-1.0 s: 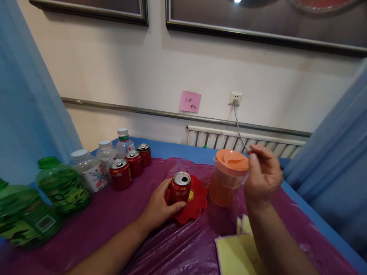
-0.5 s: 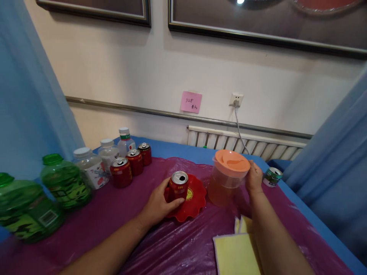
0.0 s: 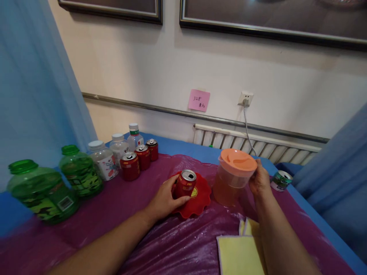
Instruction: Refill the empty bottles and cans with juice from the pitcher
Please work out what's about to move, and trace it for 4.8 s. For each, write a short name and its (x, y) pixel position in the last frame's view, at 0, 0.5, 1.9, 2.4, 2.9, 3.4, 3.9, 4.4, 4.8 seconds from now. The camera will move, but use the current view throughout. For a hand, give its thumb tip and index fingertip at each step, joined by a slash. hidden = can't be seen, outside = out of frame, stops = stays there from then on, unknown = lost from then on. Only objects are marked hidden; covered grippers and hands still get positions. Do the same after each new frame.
clear pitcher with orange lid: (231, 179) (227, 180) (224, 193) stops
red drink can: (185, 185) (186, 186) (187, 191) stops
left hand: (190, 197)/(185, 175) (190, 201)/(186, 178) (190, 206)/(189, 183) (191, 208)/(190, 184) stops

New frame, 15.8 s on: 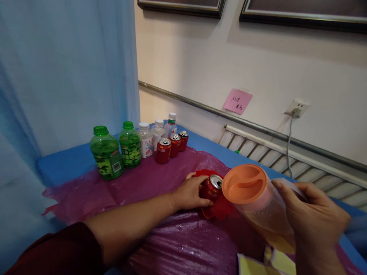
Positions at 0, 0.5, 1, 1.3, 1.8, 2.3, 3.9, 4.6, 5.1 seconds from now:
clear pitcher with orange lid: (260, 208) (260, 207) (260, 208) (260, 208) (260, 208) (260, 207) hidden (267, 186) (267, 186)
red drink can: (212, 188) (212, 188) (212, 188) (213, 188) (213, 188) (212, 188) (219, 185) (226, 183) (231, 186)
left hand: (214, 208)/(215, 182) (213, 207)/(216, 182) (214, 208)/(216, 181) (214, 208)/(216, 182) (214, 208)/(216, 181) (214, 208)/(216, 182) (210, 199)/(212, 176) (213, 195)/(211, 172) (214, 197)/(214, 172)

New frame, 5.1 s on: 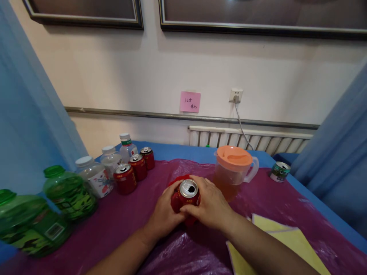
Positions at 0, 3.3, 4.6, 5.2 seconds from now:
red drink can: (188, 197) (293, 186) stops
red drink can: (125, 179) (176, 171) (183, 192) (182, 189)
right hand: (183, 208)/(185, 180) (171, 182)/(178, 164) (184, 204)/(187, 179) (276, 150)/(286, 142)

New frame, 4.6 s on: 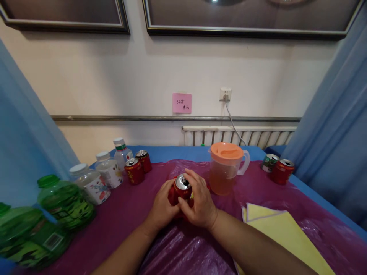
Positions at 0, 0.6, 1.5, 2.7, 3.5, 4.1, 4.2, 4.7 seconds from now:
clear pitcher with orange lid: (224, 168) (224, 168) hidden (211, 171) (210, 179) (209, 182) stops
left hand: (185, 199)/(182, 180) (184, 197)/(177, 180) (185, 198)/(177, 180) (187, 204)/(179, 183) (188, 206)/(181, 185) stops
right hand: (183, 200)/(184, 176) (261, 143)/(270, 135) unknown

